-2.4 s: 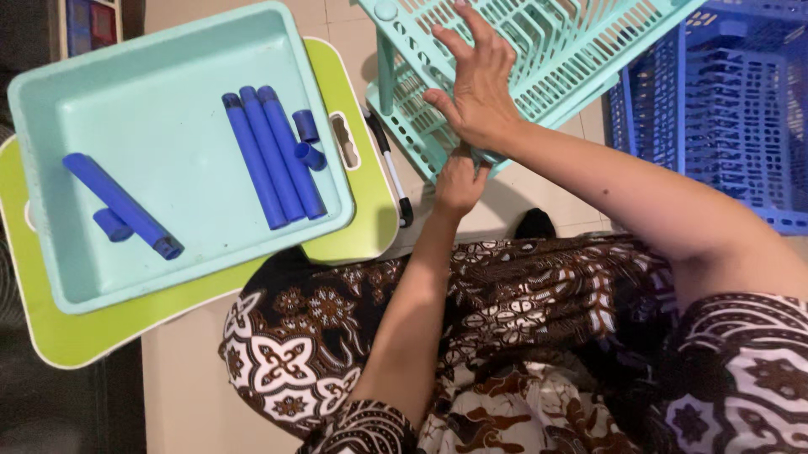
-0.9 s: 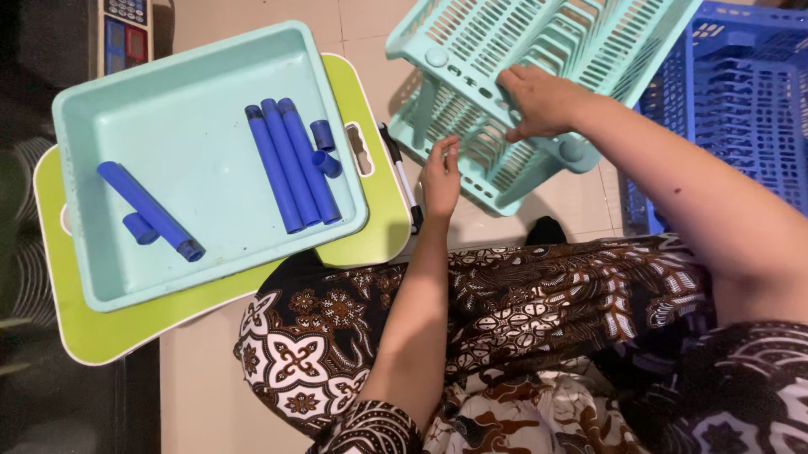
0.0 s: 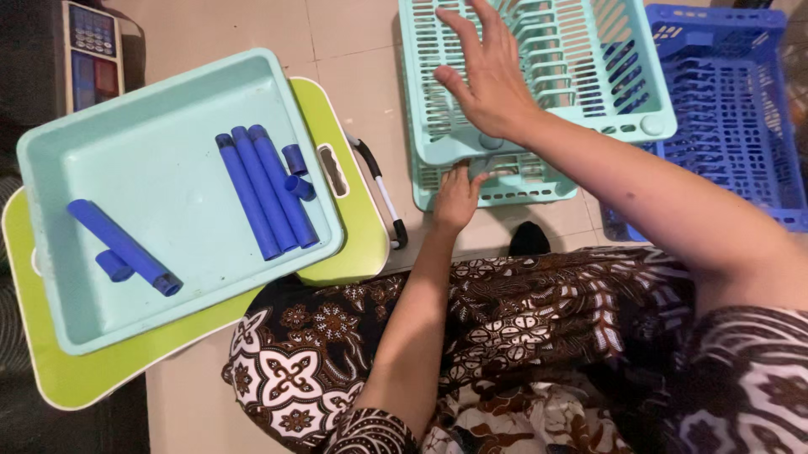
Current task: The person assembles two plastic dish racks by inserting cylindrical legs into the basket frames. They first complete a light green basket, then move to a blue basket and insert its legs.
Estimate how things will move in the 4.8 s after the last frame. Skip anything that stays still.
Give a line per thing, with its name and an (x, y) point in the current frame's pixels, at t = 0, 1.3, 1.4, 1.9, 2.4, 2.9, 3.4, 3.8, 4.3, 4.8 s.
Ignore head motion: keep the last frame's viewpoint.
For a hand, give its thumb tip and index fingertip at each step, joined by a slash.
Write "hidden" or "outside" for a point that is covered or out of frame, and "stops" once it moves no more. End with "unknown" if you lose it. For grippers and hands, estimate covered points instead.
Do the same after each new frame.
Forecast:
light green two-tier dish rack: (533, 69) (541, 69) (539, 64) (502, 71) (494, 62) (534, 91) (528, 87) (517, 91) (514, 86) (510, 87)
left hand: (484, 175)/(465, 161) (480, 186)/(471, 181) (470, 182)/(466, 179) (425, 153)/(415, 142) (368, 82)/(348, 57) (397, 97)/(381, 82) (390, 99)/(372, 78) (386, 103)/(371, 79) (388, 100)/(382, 84) (389, 102)/(383, 88)
right hand: (439, 78)/(451, 21) (442, 163)/(459, 151) (461, 161)/(475, 152) (597, 104)/(612, 62) (616, 85)/(649, 20) (676, 85)/(723, 64) (609, 103)/(650, 65) (593, 106)/(604, 88) (573, 98)/(577, 85) (520, 181)/(511, 151)

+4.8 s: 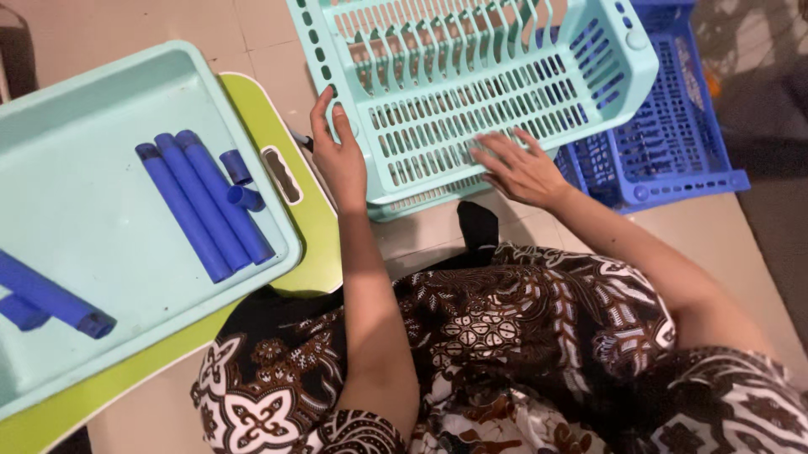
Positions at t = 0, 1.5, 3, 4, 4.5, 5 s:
light green two-tier dish rack: (467, 78) outside (392, 1) stops
blue basket with capped corners: (663, 111) (663, 111) (635, 100) (619, 99) (595, 104) (585, 99)
blue basket with corner holes: (587, 170) (587, 170) (584, 146) (587, 125) (564, 130) (559, 130)
left hand: (338, 108)/(329, 90) (402, 141)/(400, 127) (452, 174)/(452, 163) (457, 184)/(458, 175) (465, 188)/(465, 180) (474, 191)/(473, 185)
right hand: (484, 179)/(473, 150) (420, 96)/(402, 46) (473, 175)/(474, 154) (514, 180)/(540, 143) (499, 182)/(520, 136) (518, 193)/(521, 145)

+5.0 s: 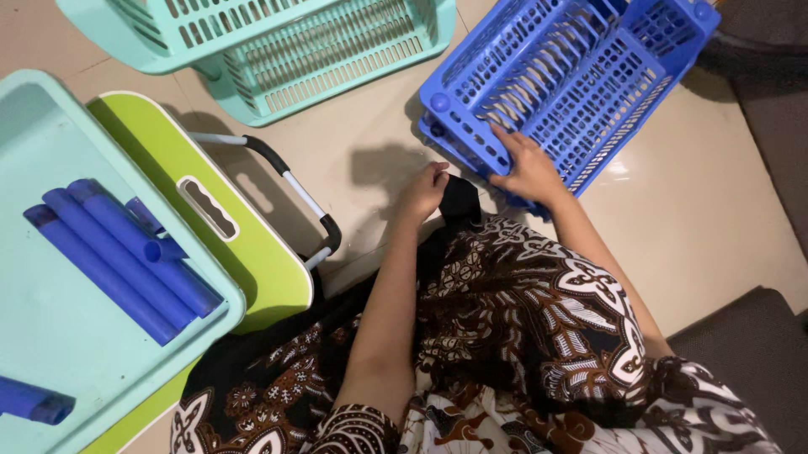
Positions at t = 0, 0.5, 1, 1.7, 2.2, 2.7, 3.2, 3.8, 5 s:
blue basket with capped corners: (568, 78) (573, 65) (568, 86) (549, 92) (548, 86) (553, 95) (554, 95) (557, 67) (570, 99)
blue basket with corner holes: (537, 120) (504, 137) (509, 137) (515, 138) (510, 137) (520, 140) (515, 142) (527, 133) (552, 190)
left hand: (446, 174)/(445, 165) (440, 177)/(440, 168) (444, 175)/(444, 166) (468, 171)/(467, 167) (476, 169)/(475, 164) (476, 177)/(475, 173) (465, 172)/(469, 166) (445, 147)/(446, 137) (416, 150)/(426, 142)
right hand: (493, 180)/(495, 124) (498, 138)/(501, 80) (477, 191)/(488, 137) (564, 161)/(619, 164) (569, 158)/(589, 146) (567, 169)/(565, 156) (562, 173)/(559, 147) (569, 128)/(560, 118) (570, 129)/(562, 124)

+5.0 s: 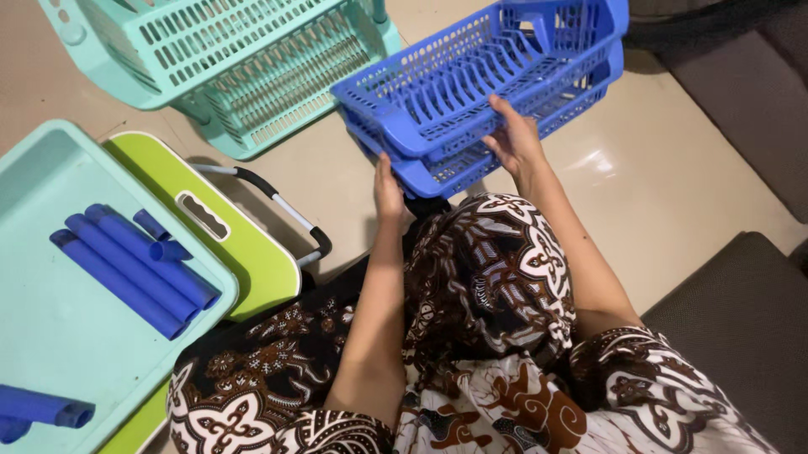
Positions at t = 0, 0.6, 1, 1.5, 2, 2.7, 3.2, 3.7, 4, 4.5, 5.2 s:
blue basket with capped corners: (480, 73) (459, 80) (438, 89) (433, 90) (463, 61) (450, 13) stops
blue basket with corner holes: (486, 145) (471, 120) (457, 131) (445, 139) (444, 149) (444, 143) (447, 134) (467, 123) (466, 115) (453, 135) (415, 157)
left hand: (383, 152)/(394, 149) (344, 161)/(361, 155) (331, 139)/(290, 134) (425, 145)/(420, 154) (409, 161)/(408, 169) (413, 154)/(408, 171) (416, 154)/(408, 150) (332, 178)/(325, 161) (339, 173)/(336, 160) (314, 176)/(326, 167) (269, 161)/(276, 154)
right hand: (494, 100)/(492, 101) (456, 121)/(468, 112) (421, 147)/(423, 140) (464, 120)/(473, 123) (497, 107)/(510, 56) (456, 152)/(455, 127) (440, 183)/(436, 169) (459, 140)/(455, 129) (464, 118)/(459, 109) (457, 176)/(462, 168) (419, 195)/(422, 159)

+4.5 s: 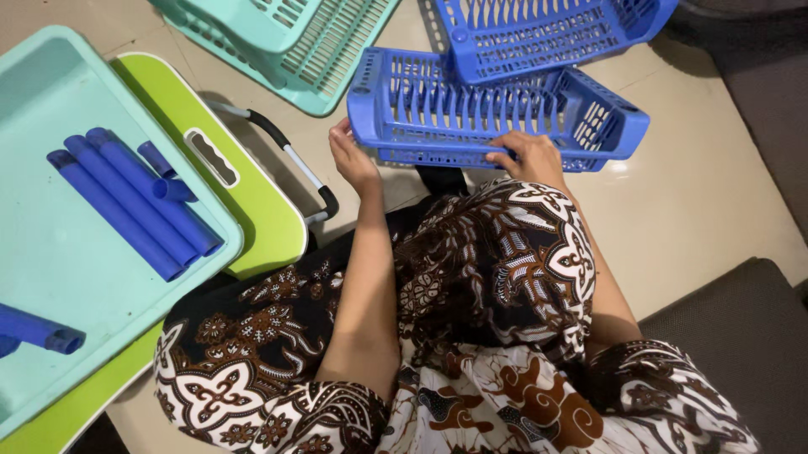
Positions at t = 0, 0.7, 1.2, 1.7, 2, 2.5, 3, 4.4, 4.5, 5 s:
blue basket with corner holes: (492, 111) (450, 127) (420, 95) (425, 85) (423, 92) (431, 90) (432, 99) stops
long blue cylindrical leg: (155, 192) (155, 192) (155, 192) (155, 192) (155, 192) (155, 192) (155, 192) (249, 89) (298, 65) (355, 129)
left hand: (335, 130)/(348, 122) (293, 104)/(301, 98) (315, 93)/(316, 87) (363, 149)/(356, 142) (349, 169)/(325, 157) (353, 172)/(339, 162) (367, 173)/(352, 163) (357, 168)/(350, 168) stops
right hand: (487, 156)/(493, 148) (446, 169)/(456, 131) (415, 131)/(424, 95) (439, 156)/(442, 143) (456, 168)/(447, 153) (484, 161)/(472, 153) (367, 131)/(363, 109) (200, 90)/(215, 105) (249, 59)/(271, 84) (372, 120)/(364, 104)

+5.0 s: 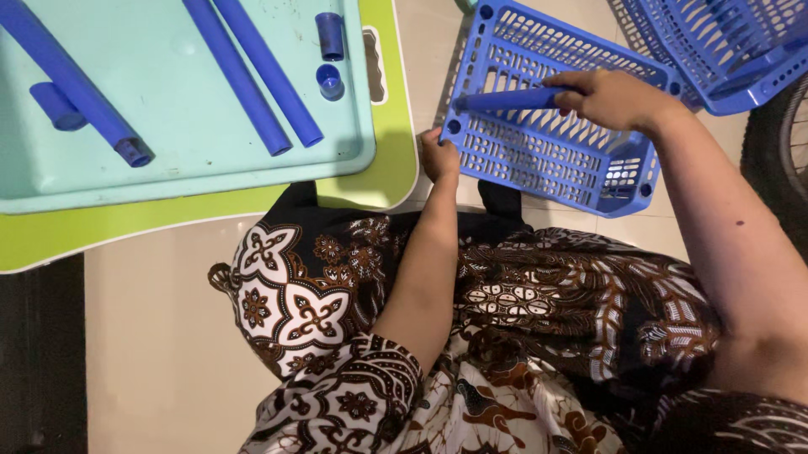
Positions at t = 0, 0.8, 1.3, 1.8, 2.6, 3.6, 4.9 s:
blue basket with corner holes: (558, 113) (556, 105) (561, 102) (560, 101) (560, 101) (567, 102) (579, 109)
long blue cylindrical leg: (515, 100) (500, 103) (480, 102) (471, 93) (476, 105) (471, 116) (489, 113)
left hand: (445, 139)/(439, 132) (443, 131)/(435, 125) (444, 130)/(437, 125) (445, 129)/(437, 124) (447, 131)/(440, 124) (452, 130)/(441, 125) (463, 134)/(446, 115)
right hand: (558, 102)/(549, 82) (541, 110)/(524, 84) (516, 102)/(485, 93) (506, 101)/(475, 92) (495, 106)/(491, 79) (480, 96)/(499, 83) (505, 118)/(509, 88)

